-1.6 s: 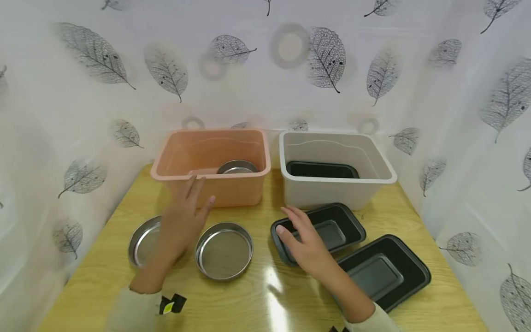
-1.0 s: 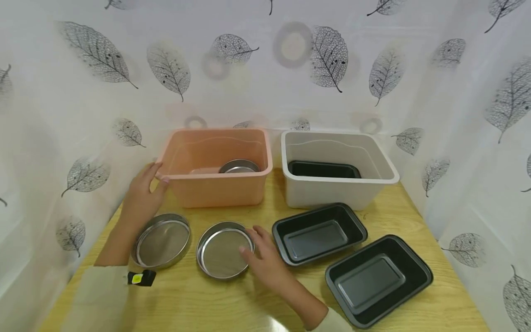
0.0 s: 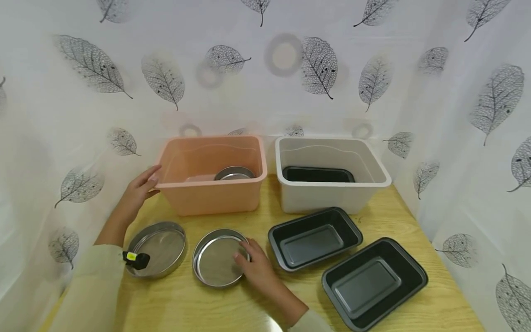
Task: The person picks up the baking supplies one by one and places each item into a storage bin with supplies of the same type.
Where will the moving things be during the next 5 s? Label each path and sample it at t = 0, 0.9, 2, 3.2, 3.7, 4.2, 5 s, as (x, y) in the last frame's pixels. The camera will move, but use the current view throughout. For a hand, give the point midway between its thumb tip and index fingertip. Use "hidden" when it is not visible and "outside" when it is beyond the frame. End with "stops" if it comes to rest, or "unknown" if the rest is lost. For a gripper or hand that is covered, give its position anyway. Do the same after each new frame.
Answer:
round silver metal pan: (221, 257) (222, 259) (218, 221) (227, 161) (226, 155) (228, 163) (232, 169)
right hand: (237, 248) (240, 247) (240, 212) (245, 150) (240, 142) (233, 147) (231, 155)

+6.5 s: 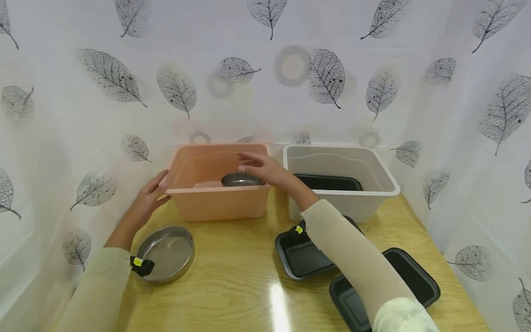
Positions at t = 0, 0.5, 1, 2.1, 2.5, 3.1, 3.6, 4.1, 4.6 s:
round silver metal pan: (165, 255) (165, 255) (165, 255) (165, 254) (165, 254) (175, 250) (181, 248) (188, 243) (199, 244)
right hand: (237, 161) (214, 195) (194, 230) (180, 241) (179, 247) (189, 236) (195, 233) (202, 226) (214, 226)

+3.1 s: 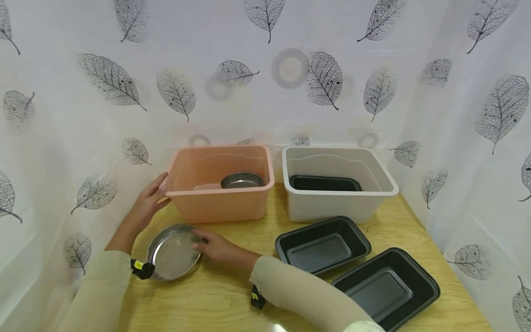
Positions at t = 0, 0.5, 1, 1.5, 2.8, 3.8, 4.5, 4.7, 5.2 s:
round silver metal pan: (175, 252) (181, 250) (188, 244) (199, 245) (223, 194) (239, 160) (240, 169) (239, 171) (241, 175)
right hand: (189, 238) (195, 235) (202, 228) (214, 228) (242, 179) (254, 147) (246, 152) stops

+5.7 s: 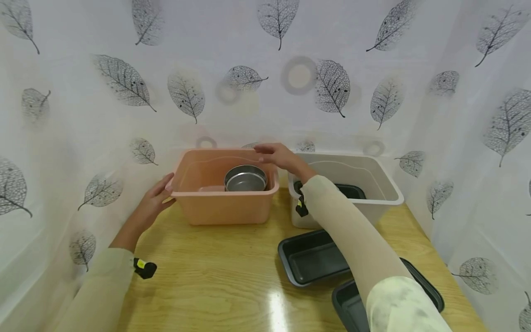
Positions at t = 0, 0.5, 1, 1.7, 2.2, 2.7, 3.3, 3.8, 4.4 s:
black rectangular loaf pan: (319, 256) (319, 256) (319, 256) (319, 256) (319, 256) (319, 256) (319, 256) (336, 255) (336, 253)
left hand: (171, 180) (172, 180) (170, 181) (155, 196) (185, 217) (232, 226) (271, 236) (288, 242) (291, 245)
right hand: (255, 153) (261, 153) (295, 158) (348, 164) (385, 176) (396, 188) stops

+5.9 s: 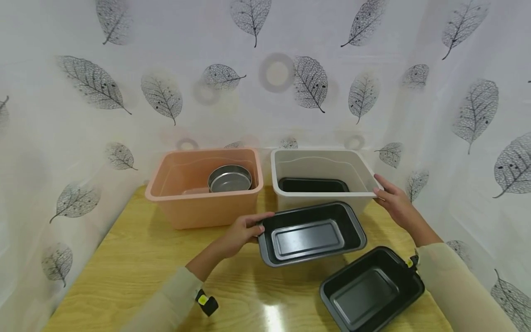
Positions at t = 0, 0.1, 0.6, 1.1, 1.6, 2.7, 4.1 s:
black rectangular loaf pan: (312, 233) (310, 230) (305, 210) (303, 188) (310, 169) (319, 175) (316, 186)
left hand: (269, 222) (268, 218) (262, 196) (261, 175) (270, 158) (293, 159) (301, 159)

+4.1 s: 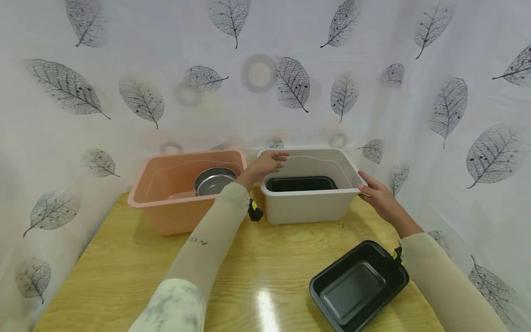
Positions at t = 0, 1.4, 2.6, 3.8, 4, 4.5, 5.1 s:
black rectangular loaf pan: (359, 285) (359, 285) (360, 286) (357, 284) (355, 281) (350, 280) (341, 276)
left hand: (287, 159) (290, 207) (320, 277) (321, 277) (318, 274) (312, 271) (302, 264)

